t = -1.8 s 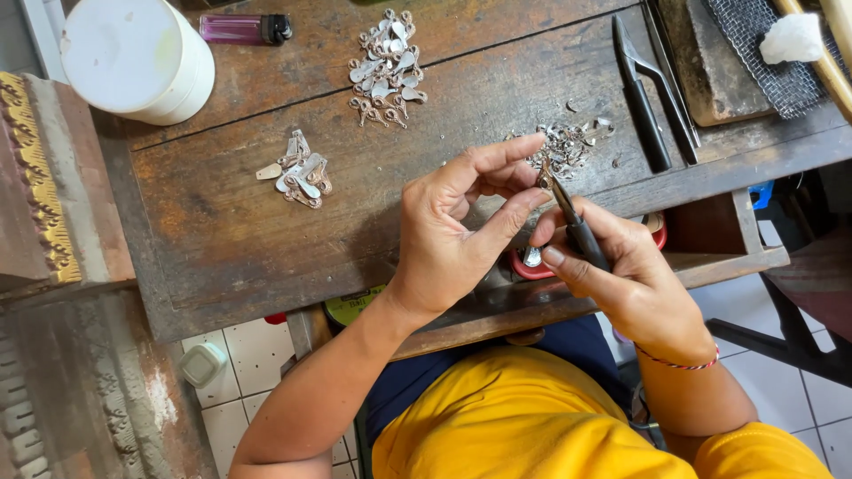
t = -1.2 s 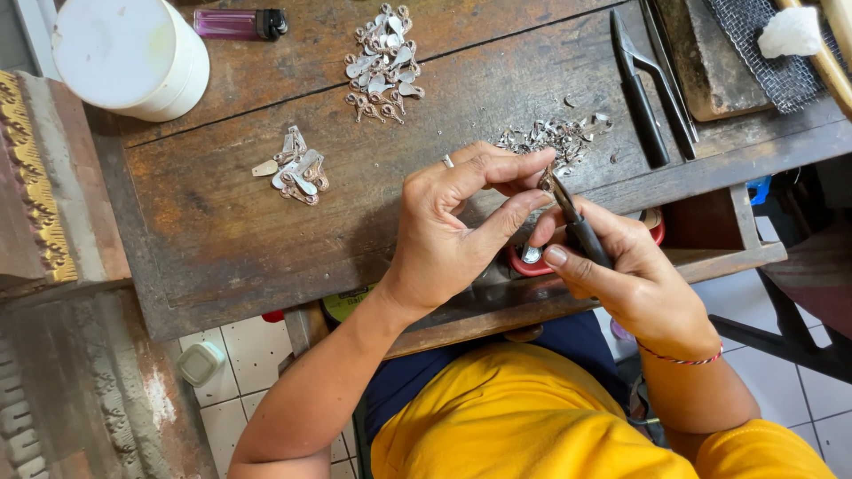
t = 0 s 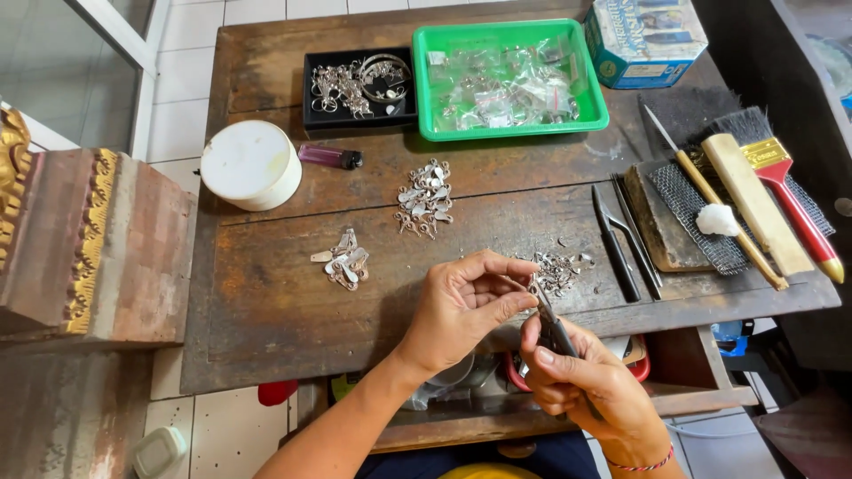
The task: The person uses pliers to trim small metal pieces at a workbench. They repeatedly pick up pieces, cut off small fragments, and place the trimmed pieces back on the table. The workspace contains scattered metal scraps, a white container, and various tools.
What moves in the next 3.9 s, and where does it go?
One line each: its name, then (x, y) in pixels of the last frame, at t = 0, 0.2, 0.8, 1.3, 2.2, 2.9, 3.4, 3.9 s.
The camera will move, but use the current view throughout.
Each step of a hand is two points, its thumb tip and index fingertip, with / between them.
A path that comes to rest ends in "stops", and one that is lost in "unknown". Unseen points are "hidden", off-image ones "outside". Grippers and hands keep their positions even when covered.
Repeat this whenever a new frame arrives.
black-handled pliers: (555, 333) (553, 334) (561, 342) (637, 328) (672, 335) (665, 367) (560, 344) (567, 348)
small silver hook piece: (534, 286) (534, 287) (511, 259) (500, 254) (498, 251) (531, 273) (540, 294) (544, 301)
left hand: (534, 304)/(534, 273) (535, 306)/(532, 276) (511, 275)/(506, 254) (498, 270)/(497, 249) (496, 267)/(496, 245) (533, 295)/(526, 266) (538, 311)/(537, 284) (541, 316)/(545, 290)
right hand: (539, 352)/(531, 345) (538, 357)/(530, 348) (547, 365)/(529, 361) (604, 319)/(605, 312) (643, 324)/(605, 341) (618, 359)/(598, 355) (542, 365)/(527, 355) (552, 368)/(532, 362)

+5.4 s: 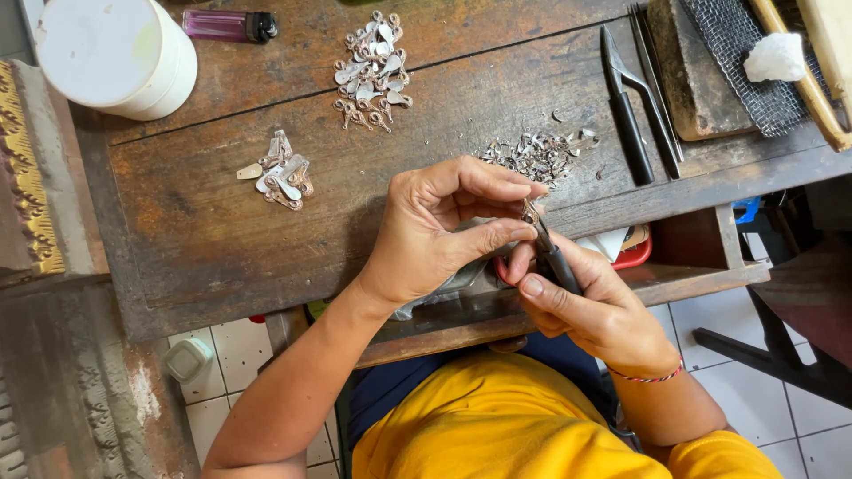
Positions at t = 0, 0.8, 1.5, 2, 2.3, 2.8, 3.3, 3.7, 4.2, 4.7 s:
small silver hook piece: (528, 212) (527, 204) (533, 200) (539, 209) (541, 209) (541, 204) (540, 200) (542, 199) (540, 204) (540, 196)
left hand: (526, 234)/(519, 200) (526, 227)/(520, 197) (541, 226)/(511, 178) (530, 227)/(535, 207) (538, 235)/(535, 206) (532, 238)/(534, 214) (538, 238)/(551, 224) (538, 237)/(552, 229) (544, 242)/(549, 231) (542, 231)/(549, 223)
right hand: (525, 283)/(517, 283) (517, 271)/(508, 272) (520, 261)/(503, 239) (518, 261)/(512, 247) (522, 262)/(520, 253) (519, 265)/(513, 250) (531, 269)/(506, 235) (529, 277)/(505, 245) (525, 279)/(505, 257) (527, 274)/(511, 254)

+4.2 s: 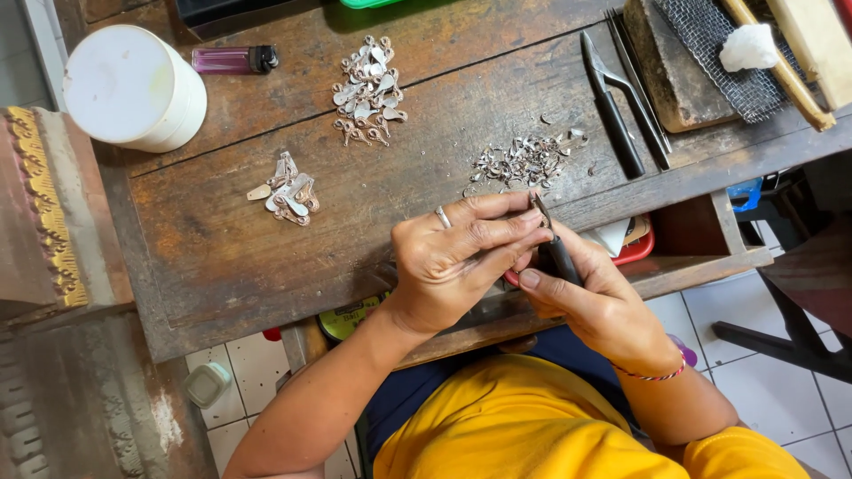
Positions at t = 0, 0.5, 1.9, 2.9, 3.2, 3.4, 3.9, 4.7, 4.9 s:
black-handled pliers: (559, 250) (557, 242) (570, 232) (550, 248) (551, 249) (551, 250) (558, 250) (553, 250) (550, 250)
small silver hook piece: (532, 201) (532, 193) (490, 171) (510, 191) stops
left hand: (538, 235)/(541, 224) (536, 225)/(540, 217) (485, 187)/(485, 143) (498, 199)/(500, 178) (501, 203)/(503, 179) (503, 205)/(505, 182) (505, 209)/(508, 185) (504, 200)/(507, 176) (503, 203)/(507, 175)
right hand: (525, 275)/(505, 255) (527, 269)/(510, 251) (542, 256)/(528, 233) (519, 265)/(505, 246) (520, 264)/(505, 247) (519, 265)/(505, 248) (524, 269)/(509, 253) stops

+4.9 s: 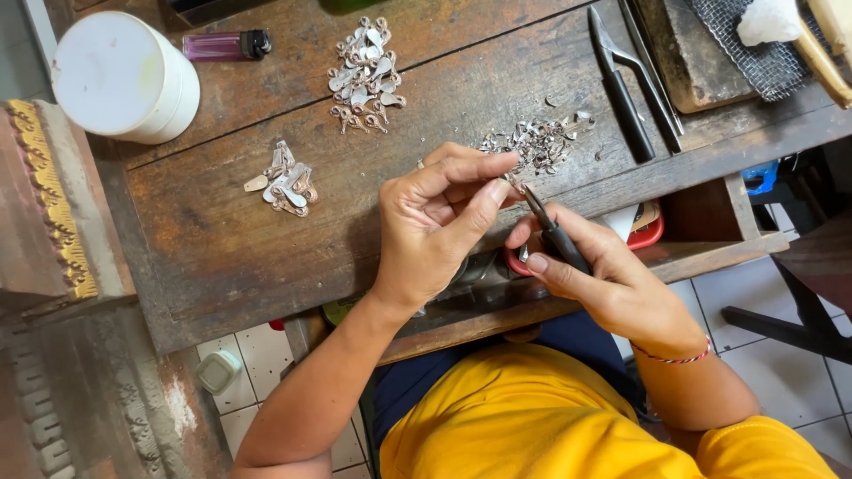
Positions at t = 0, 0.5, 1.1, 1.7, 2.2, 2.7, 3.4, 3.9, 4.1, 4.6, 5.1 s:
black-handled pliers: (555, 237) (560, 244) (563, 246) (558, 238) (552, 237) (548, 235) (545, 232) (544, 230) (543, 230) (543, 206) (530, 198)
small silver hook piece: (514, 182) (520, 191) (522, 192) (521, 183) (516, 182) (514, 182) (516, 181) (512, 175) (510, 171) (482, 165) (479, 157)
left hand: (505, 188)/(509, 159) (511, 196)/(524, 166) (512, 197)/(524, 171) (511, 194)/(523, 168) (507, 194)/(516, 168) (506, 192)/(515, 169) (507, 191)/(512, 166) (502, 184)/(511, 165) (500, 180)/(509, 157) (463, 164)/(475, 143) (471, 169)/(480, 153)
right hand: (527, 254)/(508, 243) (532, 267)/(515, 253) (533, 262)/(526, 263) (526, 257)/(525, 264) (519, 256)/(519, 260) (518, 255)/(512, 257) (517, 253)/(511, 255) (517, 252)/(509, 250) (516, 252)/(505, 245) (557, 213)/(525, 154) (541, 197)/(516, 146)

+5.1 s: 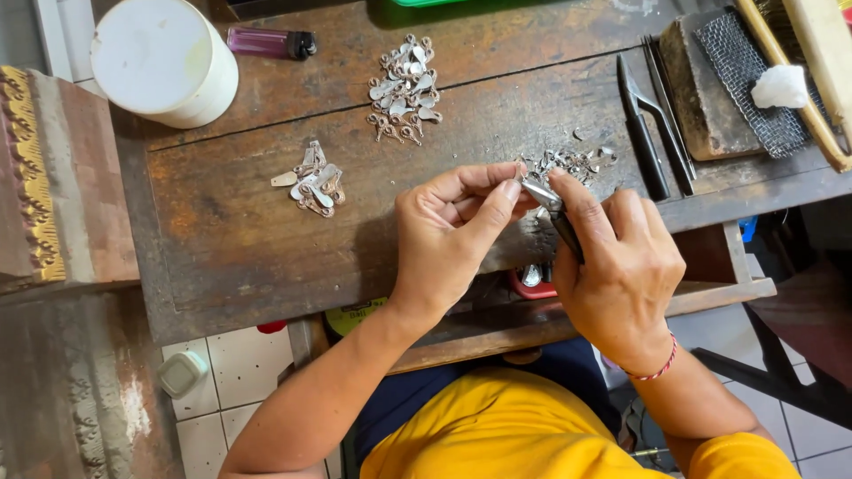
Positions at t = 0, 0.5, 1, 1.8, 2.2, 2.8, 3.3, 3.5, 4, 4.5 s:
black-handled pliers: (563, 222) (562, 223) (562, 222) (617, 212) (634, 204) (578, 247) (579, 247) (580, 248) (575, 252) (587, 256)
small silver hook piece: (520, 178) (524, 180) (521, 179) (523, 168) (525, 165) (555, 198) (555, 198) (555, 199) (553, 196) (521, 166)
left hand: (515, 188)/(524, 175) (518, 190)/(527, 176) (512, 187)/(525, 167) (525, 186)/(521, 175) (524, 184)/(525, 162) (550, 216)/(554, 177) (551, 220)/(557, 182) (550, 219)/(554, 183) (548, 220)/(552, 179) (513, 171)/(515, 160)
right hand: (573, 223)/(556, 172) (577, 226)/(548, 177) (579, 234)/(552, 182) (575, 210)/(575, 179) (586, 208)/(594, 183) (552, 268)/(539, 253) (552, 271)/(537, 254) (552, 267)/(537, 255) (549, 274)/(542, 278) (559, 263)/(544, 243)

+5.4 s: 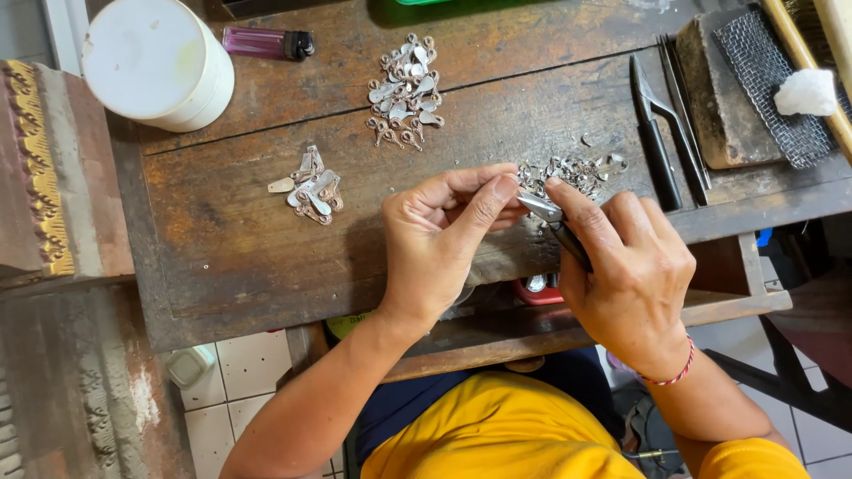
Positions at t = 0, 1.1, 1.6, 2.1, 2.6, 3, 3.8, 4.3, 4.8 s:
black-handled pliers: (564, 232) (560, 233) (558, 230) (553, 227) (549, 228) (550, 227) (588, 226) (586, 226) (622, 227)
small silver hook piece: (516, 189) (520, 190) (516, 188) (512, 182) (508, 182) (511, 177) (519, 169) (516, 171) (566, 213)
left hand: (509, 187)/(514, 169) (510, 186)/(517, 177) (505, 185)/(515, 174) (500, 180)/(510, 171) (499, 180)/(507, 173) (503, 179)/(507, 171) (519, 190)/(505, 150) (510, 182)/(516, 157) (560, 226)/(532, 195)
right hand: (585, 231)/(555, 183) (581, 229)/(547, 189) (582, 235)/(547, 185) (575, 232)/(543, 187) (572, 237)/(539, 186) (566, 243)/(537, 192) (598, 225)/(576, 183) (595, 225)/(575, 185) (588, 214)/(585, 206)

